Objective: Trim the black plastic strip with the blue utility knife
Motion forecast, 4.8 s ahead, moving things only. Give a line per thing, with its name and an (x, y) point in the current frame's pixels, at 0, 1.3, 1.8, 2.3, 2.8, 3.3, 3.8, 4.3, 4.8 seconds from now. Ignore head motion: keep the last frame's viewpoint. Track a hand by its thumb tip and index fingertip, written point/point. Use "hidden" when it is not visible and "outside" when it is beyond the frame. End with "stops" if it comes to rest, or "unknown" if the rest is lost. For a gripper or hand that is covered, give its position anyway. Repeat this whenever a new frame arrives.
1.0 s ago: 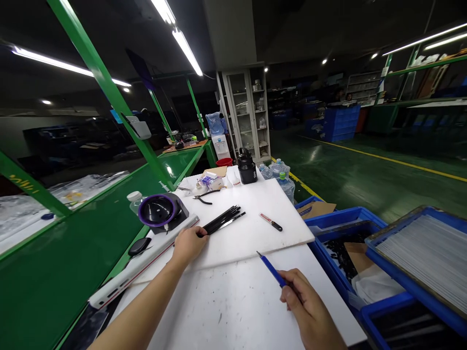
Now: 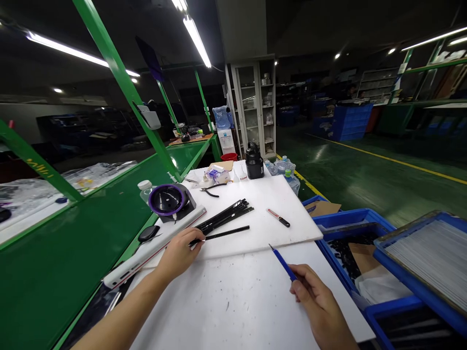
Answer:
blue utility knife: (285, 266) (293, 268) (289, 287) (271, 310) outside outside outside stops
right hand: (296, 279)/(286, 269) (295, 282)/(287, 273) (292, 302)/(283, 302) (259, 334)/(256, 345) outside outside outside outside outside

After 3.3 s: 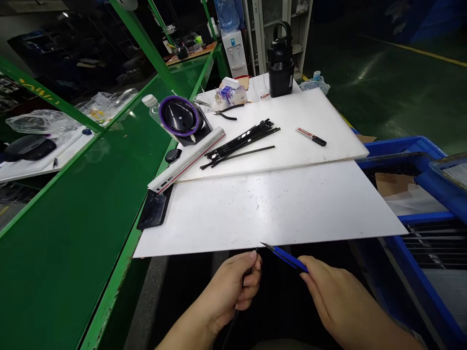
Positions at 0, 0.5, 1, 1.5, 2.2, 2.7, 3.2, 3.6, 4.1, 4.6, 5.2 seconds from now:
blue utility knife: (287, 259) (285, 256) (285, 257) (284, 256) (284, 256) (294, 251) (287, 254) (287, 257) (286, 257) (287, 258) (295, 255)
left hand: (256, 253)/(257, 269) (259, 248)/(258, 264) (260, 246)/(258, 264) (260, 246)/(257, 264) (261, 246)/(258, 263) (258, 247)/(268, 258) (261, 247)/(261, 263) (262, 246)/(261, 263) (263, 246)/(262, 262) (263, 246)/(261, 262) (263, 249)/(270, 262)
right hand: (303, 274)/(298, 283) (301, 268)/(297, 277) (305, 270)/(297, 276) (304, 271)/(301, 280) (304, 272)/(301, 279) (311, 265)/(307, 276) (306, 267)/(302, 276) (308, 272)/(304, 280) (306, 274)/(303, 284) (306, 274)/(303, 283) (312, 270)/(306, 279)

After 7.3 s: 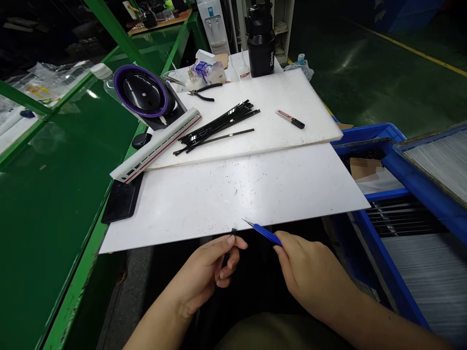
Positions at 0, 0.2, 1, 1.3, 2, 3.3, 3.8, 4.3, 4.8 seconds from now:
blue utility knife: (268, 235) (264, 238) (258, 239) (257, 240) (258, 240) (269, 233) (258, 238) (256, 239) (256, 241)
left hand: (235, 237)/(244, 247) (233, 232)/(240, 247) (235, 231)/(233, 250) (236, 231)/(234, 248) (235, 231)/(234, 248) (234, 237)/(242, 247) (234, 233)/(234, 249) stops
right hand: (281, 247)/(275, 251) (278, 249)/(273, 256) (277, 250)/(270, 254) (274, 253)/(269, 262) (277, 254)/(270, 255) (280, 244)/(276, 250) (272, 247)/(271, 256) (274, 251)/(271, 256) (274, 255)/(269, 255)

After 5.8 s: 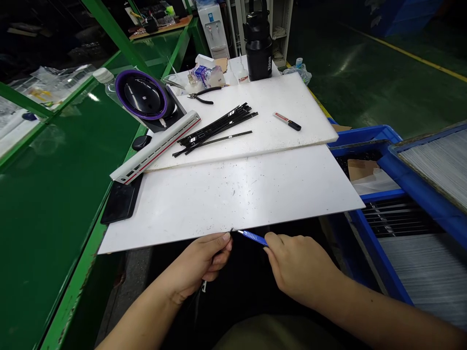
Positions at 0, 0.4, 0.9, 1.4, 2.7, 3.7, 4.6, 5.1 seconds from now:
blue utility knife: (255, 238) (256, 239) (254, 241) (264, 232) (252, 239) (252, 238) (250, 239) (297, 171)
black plastic strip: (205, 281) (206, 282) (207, 282) (207, 279) (206, 278) (205, 278) (203, 282) (158, 306)
left hand: (231, 233)/(228, 251) (232, 233)/(230, 249) (231, 233)/(230, 249) (231, 235)/(239, 245) (230, 232)/(231, 249) (228, 233)/(229, 249) (229, 235)/(231, 253) (226, 280)/(234, 277)
right hand: (271, 249)/(271, 256) (270, 249)/(269, 258) (271, 253)/(268, 256) (276, 244)/(272, 248) (267, 250)/(264, 259) (265, 250)/(264, 259) (268, 252)/(263, 248) (297, 185)/(294, 165)

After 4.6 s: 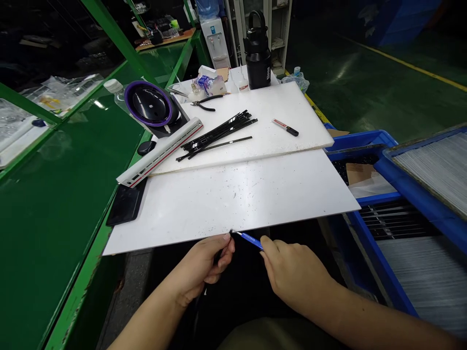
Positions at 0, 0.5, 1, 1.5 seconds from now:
blue utility knife: (252, 240) (296, 174) (285, 183) (280, 186)
black plastic strip: (207, 281) (167, 299) hidden hidden
left hand: (231, 236)/(234, 253) (230, 276)/(237, 274) unknown
right hand: (269, 252)/(264, 249) (296, 187)/(293, 169) (289, 190)/(285, 173) (287, 192)/(278, 182)

